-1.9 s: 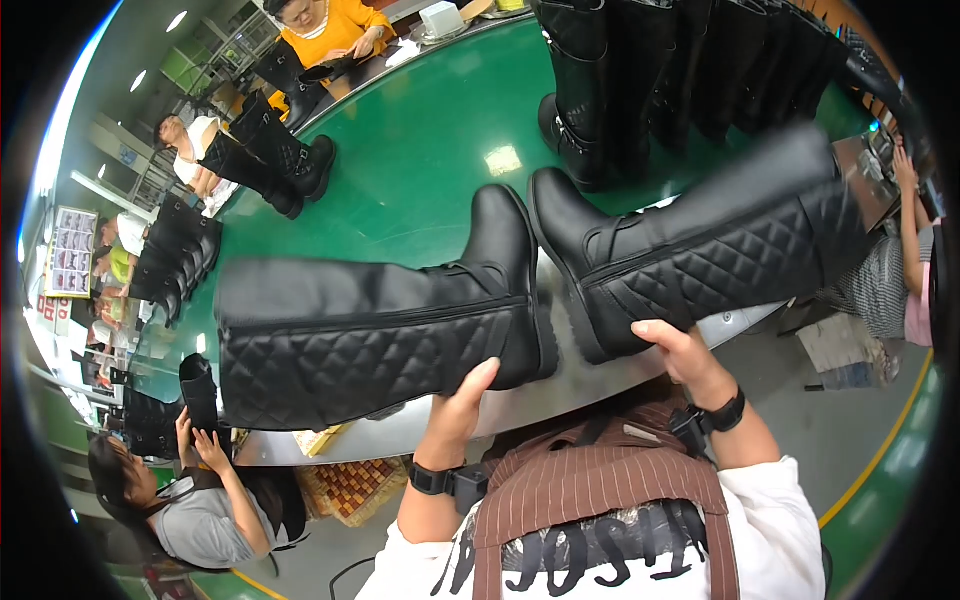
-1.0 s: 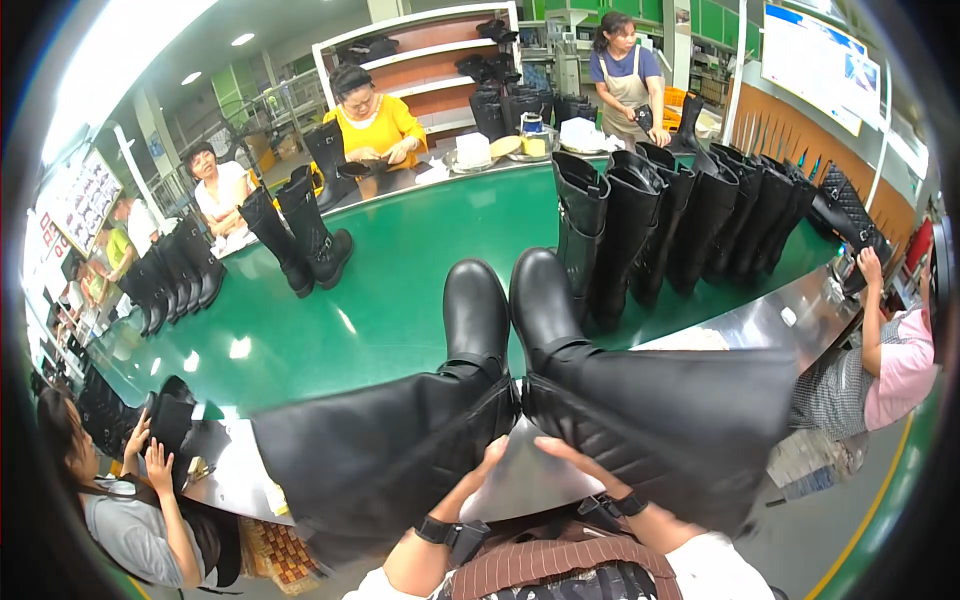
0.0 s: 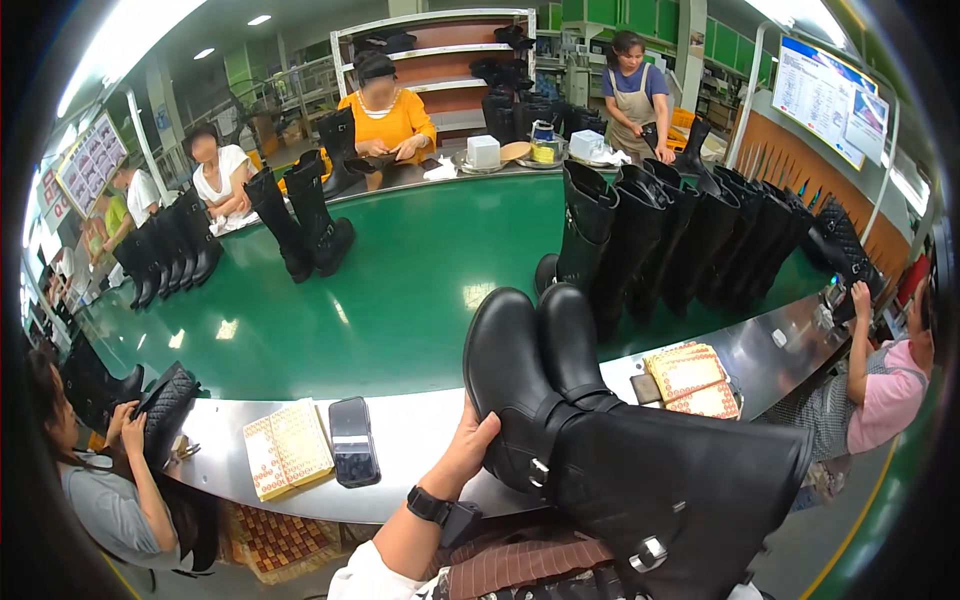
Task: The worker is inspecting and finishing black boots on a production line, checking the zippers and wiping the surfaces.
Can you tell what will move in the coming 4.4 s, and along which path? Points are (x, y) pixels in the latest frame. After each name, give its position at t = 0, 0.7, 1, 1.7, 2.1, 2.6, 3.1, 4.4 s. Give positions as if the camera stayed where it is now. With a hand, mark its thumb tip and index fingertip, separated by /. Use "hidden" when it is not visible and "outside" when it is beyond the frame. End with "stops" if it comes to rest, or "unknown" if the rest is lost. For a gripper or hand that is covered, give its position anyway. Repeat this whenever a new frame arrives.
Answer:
black quilted tall boot: (615, 465) (399, 299) (404, 302) (417, 294) (418, 297) (417, 299) (414, 301) (432, 304)
black quilted tall boot: (582, 360) (532, 293) (507, 298) (507, 290) (513, 291) (546, 292) (534, 284) (565, 291)
left hand: (500, 411)/(478, 370) (399, 405)/(439, 386) (381, 413)/(416, 392) (389, 414)/(423, 391) (394, 417)/(420, 395) (398, 421)/(389, 400) (390, 417)/(404, 391) (409, 424)/(402, 397)
right hand: (575, 400)/(546, 391) (587, 392)/(552, 385) (575, 384)/(546, 379) (572, 384)/(542, 380) (573, 391)/(546, 384) (576, 407)/(573, 394) (583, 397)/(573, 386) (588, 408)/(578, 393)

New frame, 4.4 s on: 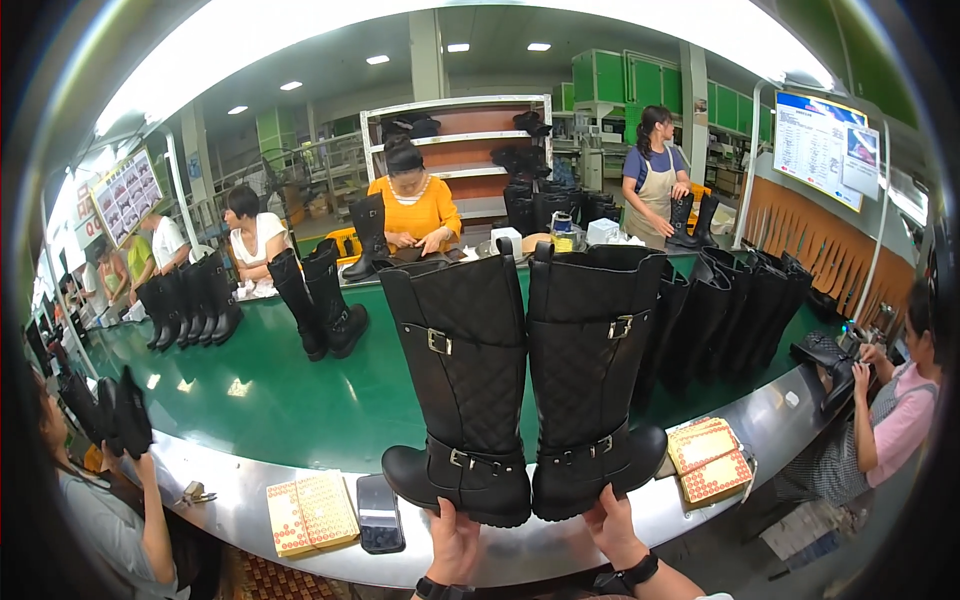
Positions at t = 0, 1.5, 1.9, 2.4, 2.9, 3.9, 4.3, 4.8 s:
black quilted tall boot: (465, 393) (439, 394) (431, 391) (476, 428) (508, 425) (492, 445) (480, 424) (367, 422)
black quilted tall boot: (588, 382) (594, 433) (594, 433) (594, 433) (594, 433) (594, 433) (583, 437) (442, 447)
small round red sticker: hidden hidden hidden hidden (550, 349) (506, 443) stops
left hand: (440, 500)/(433, 475) (478, 490)/(503, 491) (486, 495)/(501, 493) (465, 490)/(499, 483) (473, 483)/(511, 475) (538, 516)/(502, 475) (514, 506)/(482, 472) (446, 474)/(418, 468)
right hand: (608, 484)/(598, 471) (689, 454)/(691, 447) (686, 449)/(690, 440) (691, 426)/(695, 425) (565, 349)/(575, 349) (721, 359)/(697, 364) (571, 507)/(578, 480) (559, 496)/(551, 481)

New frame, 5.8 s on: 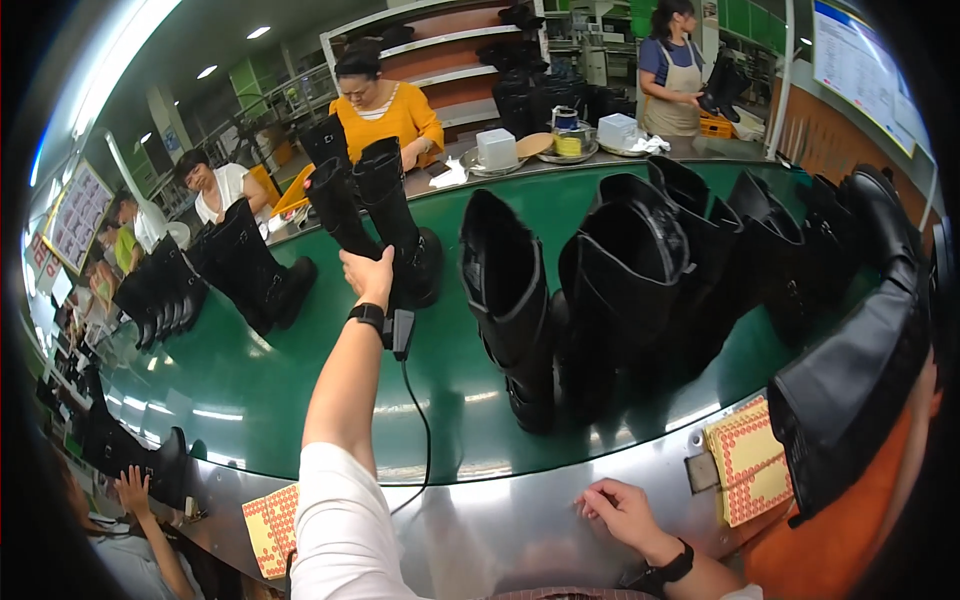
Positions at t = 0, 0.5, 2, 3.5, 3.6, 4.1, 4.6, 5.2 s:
black quilted tall boot: (345, 217) (283, 320) stops
black quilted tall boot: (396, 217) (352, 275) stops
black quilted tall boot: (510, 307) (510, 307) outside (378, 480) (381, 478) (377, 555) (385, 552) (385, 552)
black quilted tall boot: (615, 297) (615, 297) (615, 297) (615, 297) (615, 297) (615, 297) (615, 297) (728, 463)
left hand: (388, 248)/(349, 252) (533, 377)/(478, 321) outside (476, 569)/(455, 544) (474, 567)/(456, 545) (480, 568)/(458, 547) outside/(443, 598) (630, 524)/(623, 531)
right hand: (588, 494)/(581, 499) (595, 446)/(612, 417) outside (493, 549)/(501, 545) (494, 547)/(503, 554) outside unknown

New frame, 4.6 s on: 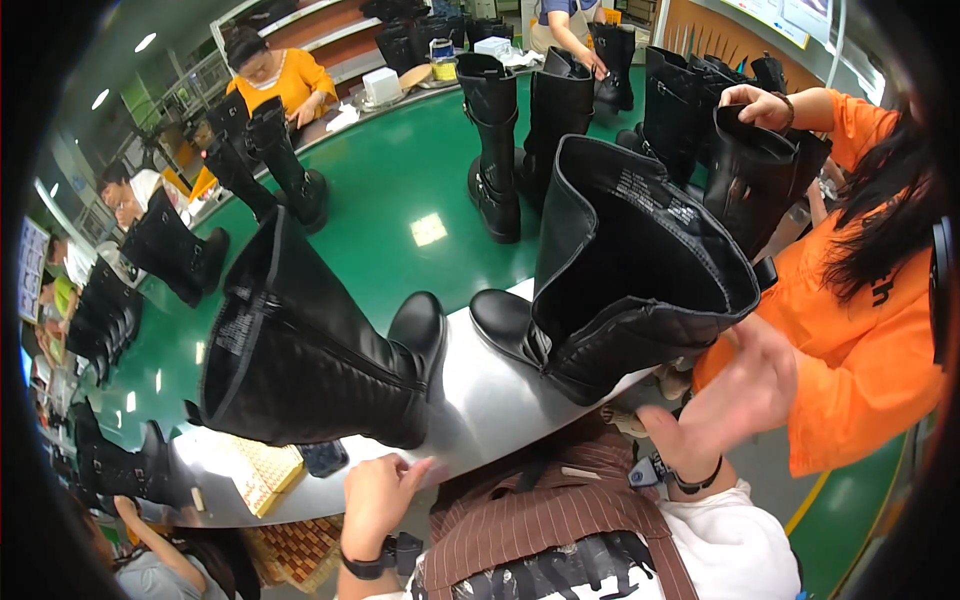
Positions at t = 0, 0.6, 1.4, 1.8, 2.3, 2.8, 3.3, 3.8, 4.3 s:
black quilted tall boot: (615, 277) (615, 273) (606, 246) (601, 240) (617, 244) (612, 228) (597, 228) (598, 226) (583, 222)
left hand: (431, 461)/(406, 465) (501, 258)/(513, 294) (525, 353)/(498, 334) (533, 353)/(527, 357) (538, 354)/(537, 365) (556, 287)/(563, 347) (559, 254)/(580, 300) (563, 239)/(581, 288) (538, 317)/(567, 322)
right hand: (631, 424)/(764, 357) (674, 338)/(752, 329) (663, 312)/(777, 221) (564, 361)/(578, 327) (571, 369)/(585, 340) (551, 373)/(568, 324) (645, 333)/(687, 247) (649, 254)/(700, 191) (557, 361)/(565, 312)

